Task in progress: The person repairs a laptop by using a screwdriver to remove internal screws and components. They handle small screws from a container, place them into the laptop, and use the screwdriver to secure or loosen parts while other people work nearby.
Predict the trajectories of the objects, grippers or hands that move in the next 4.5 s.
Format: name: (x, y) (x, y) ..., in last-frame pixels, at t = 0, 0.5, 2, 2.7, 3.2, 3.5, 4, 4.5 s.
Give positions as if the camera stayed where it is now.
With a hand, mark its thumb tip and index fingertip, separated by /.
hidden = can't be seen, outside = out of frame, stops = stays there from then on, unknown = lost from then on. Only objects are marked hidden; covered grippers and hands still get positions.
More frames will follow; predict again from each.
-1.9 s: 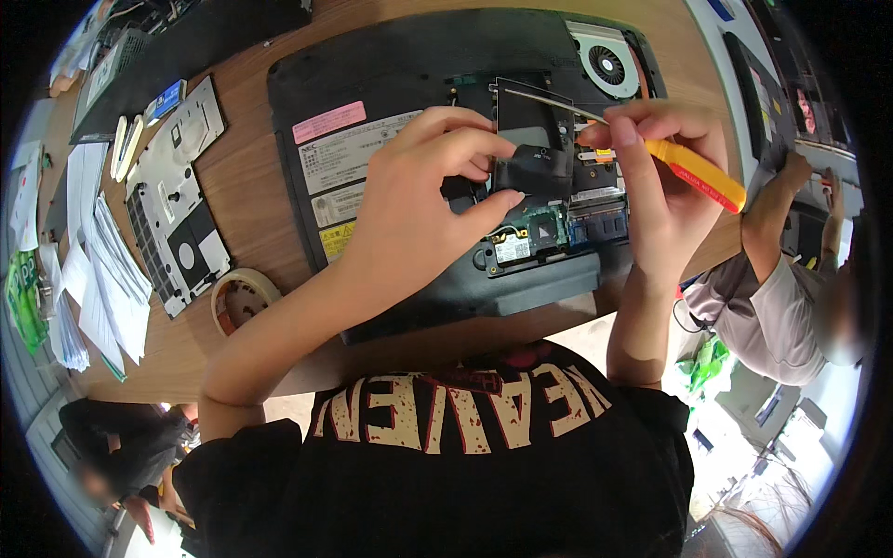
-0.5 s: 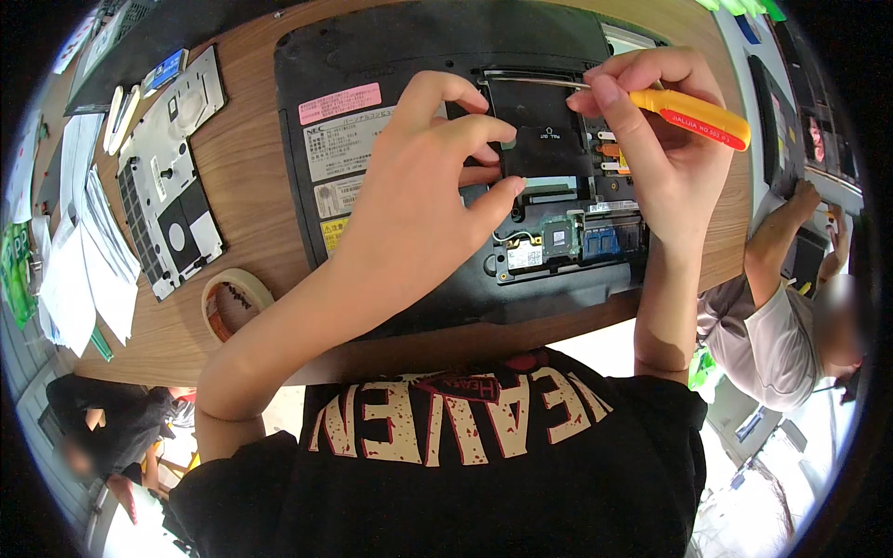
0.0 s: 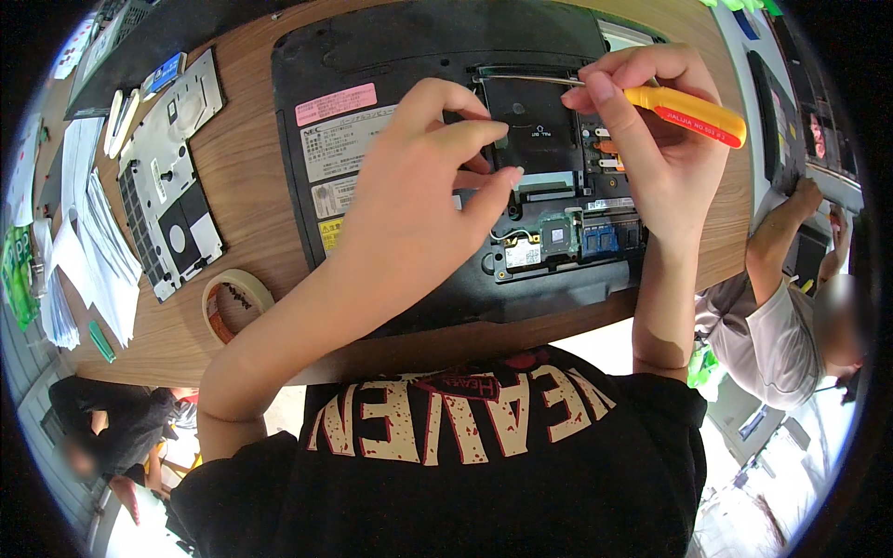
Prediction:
yellow and red screwdriver: (628, 95) (627, 101) hidden hidden hidden (563, 107) (583, 106) (588, 109)
black hard drive caddy with pull tab: (533, 128) (559, 114) stops
left hand: (502, 176)/(509, 135) (456, 121)/(460, 108) (461, 19)/(457, 6) (465, 2)/outside (252, 7)/outside (219, 224)/(214, 217) (245, 214)/(237, 209) (253, 228)/(246, 221)
right hand: (602, 89)/(616, 77) (598, 92)/(613, 83) outside outside unknown

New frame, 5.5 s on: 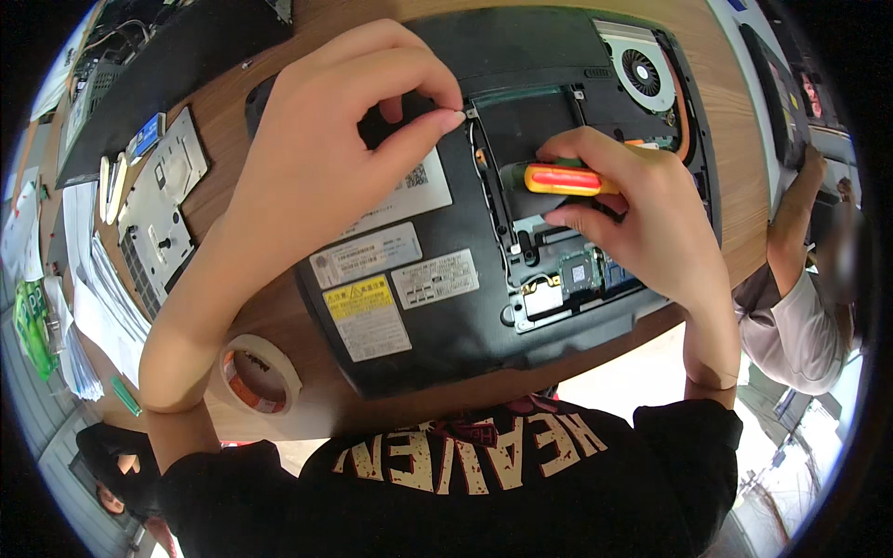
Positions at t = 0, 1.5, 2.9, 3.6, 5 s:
yellow and red screwdriver: (561, 179) (615, 178) (728, 252) (642, 211) (685, 312)
left hand: (432, 122)/(435, 104) (447, 127)/(446, 114) (455, 151)/(464, 131) (155, 329)/(160, 315) (443, 273)/(484, 235)
right hand: (561, 217)/(559, 157) (590, 224)/(574, 147) (769, 254)/(751, 201) (667, 228)/(670, 187) (722, 319)/(710, 297)

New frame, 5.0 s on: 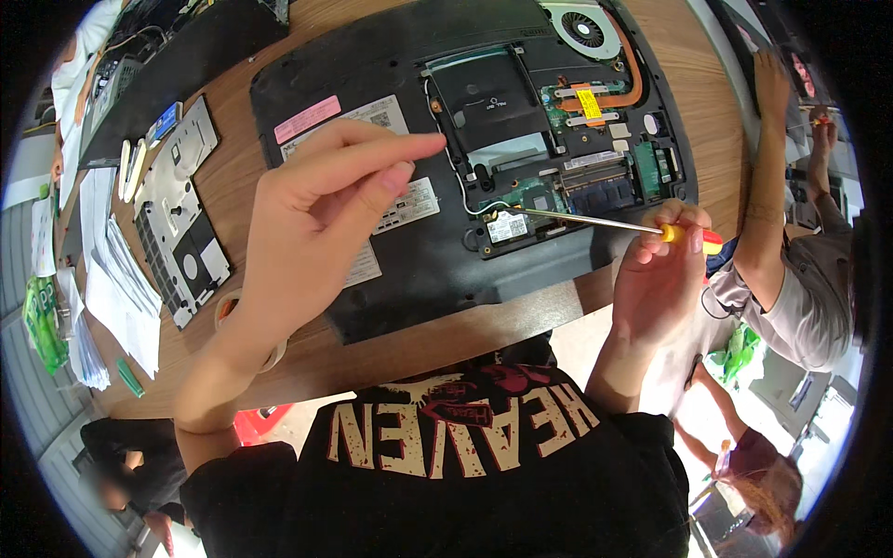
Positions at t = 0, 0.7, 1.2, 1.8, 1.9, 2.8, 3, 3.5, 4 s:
yellow and red screwdriver: (660, 232) (669, 296) (667, 309) (653, 316) (644, 312) (635, 266) (706, 198) (558, 67) (536, 65)
small black screw: hidden (446, 315) (457, 321) hidden hidden (472, 249) (554, 148) (425, 80) (422, 73)
left hand: (404, 181)/(434, 144) (437, 319)/(458, 285) (452, 319)/(491, 290) (427, 294)/(466, 269) (424, 290)/(463, 267) (393, 281)/(417, 242) (198, 324)/(160, 295) (223, 386)/(203, 381) (222, 392)/(202, 381)
right hand: (700, 232)/(683, 212) (750, 303)/(727, 263) (736, 324)/(718, 284) (691, 368)/(699, 306) (671, 359)/(693, 301) (667, 286)/(717, 248) (744, 234)/(778, 197) (584, 95)/(617, 29) (563, 93)/(585, 30)

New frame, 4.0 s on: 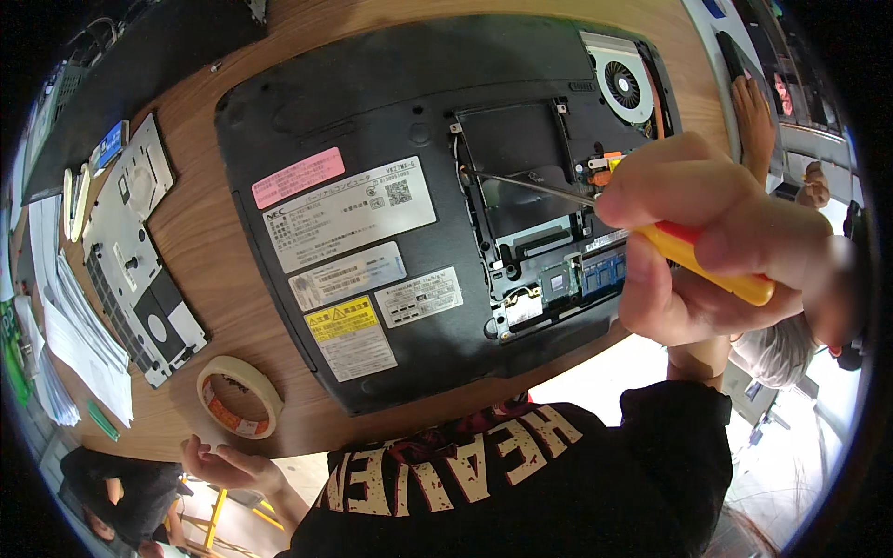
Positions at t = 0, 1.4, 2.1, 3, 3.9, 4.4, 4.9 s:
yellow and red screwdriver: (628, 218) (641, 166) (616, 110) (595, 101) (642, 98) (641, 69) (633, 52)
small black screw: (480, 174) (529, 187) hidden (542, 179) hidden hidden hidden
left hand: (210, 449)/(185, 436) (212, 443)/(194, 433) (210, 441)/(194, 434) (211, 441)/(197, 432) (215, 438)/(203, 430) (214, 440)/(208, 432) (154, 458)/(146, 444)
right hand: (635, 243)/(710, 237) (587, 168)/(674, 81) (559, 157)/(622, 83) (572, 178)/(623, 126) (557, 193)/(598, 155) (551, 192)/(594, 165) (498, 137)/(580, 135)

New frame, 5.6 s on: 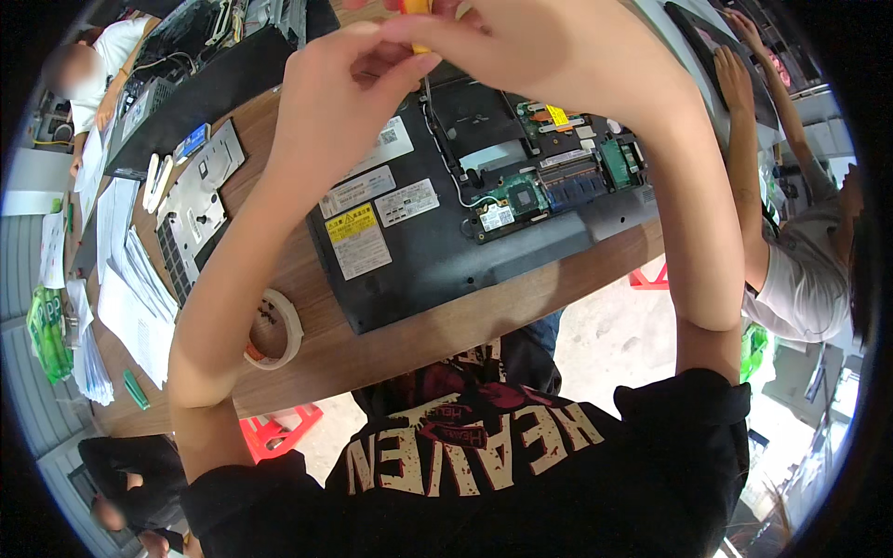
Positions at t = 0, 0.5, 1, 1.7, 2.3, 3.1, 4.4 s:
yellow and red screwdriver: (420, 45) (441, 41) (445, 26) (471, 29) (456, 43) (437, 63) (683, 91)
black hard drive caddy with pull tab: (472, 120) (472, 120) (472, 120) (472, 120) (472, 120) (472, 120) (491, 139)
left hand: (426, 71)/(420, 51) (441, 76)/(434, 50) (430, 77)/(440, 54) (427, 94)/(433, 62) (416, 102)/(429, 77) (419, 106)/(439, 69) (472, 146)/(481, 127)
right hand: (381, 29)/(402, 7) (416, 26)/(446, 22) (426, 30)/(457, 17) (461, 70)/(452, 56) (434, 80)/(426, 59) (476, 85)/(462, 58) (743, 107)/(732, 80)

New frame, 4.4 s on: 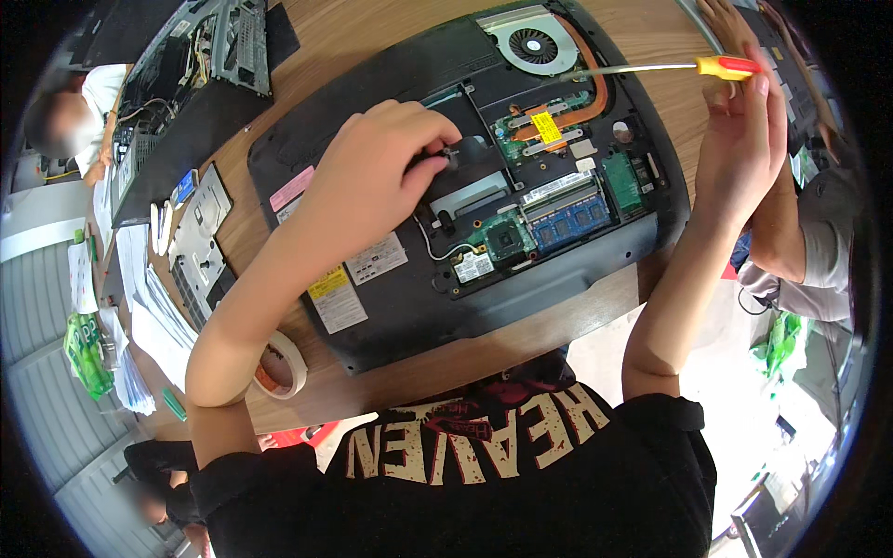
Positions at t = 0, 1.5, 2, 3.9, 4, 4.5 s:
yellow and red screwdriver: (687, 66) (678, 96) (678, 102) (656, 111) (649, 109) (655, 114)
black hard drive caddy with pull tab: (460, 151) (457, 147) (459, 152) (435, 179) stops
left hand: (438, 163)/(445, 141) (444, 156)/(448, 146) (443, 161)/(447, 150) (428, 147)/(455, 116) (428, 149)/(453, 116) (417, 125)/(448, 111)
right hand: (762, 86)/(746, 50) (767, 110)/(747, 63) (768, 113)/(748, 64) (723, 105)/(710, 82) (722, 102)/(708, 81) (741, 108)/(721, 77)

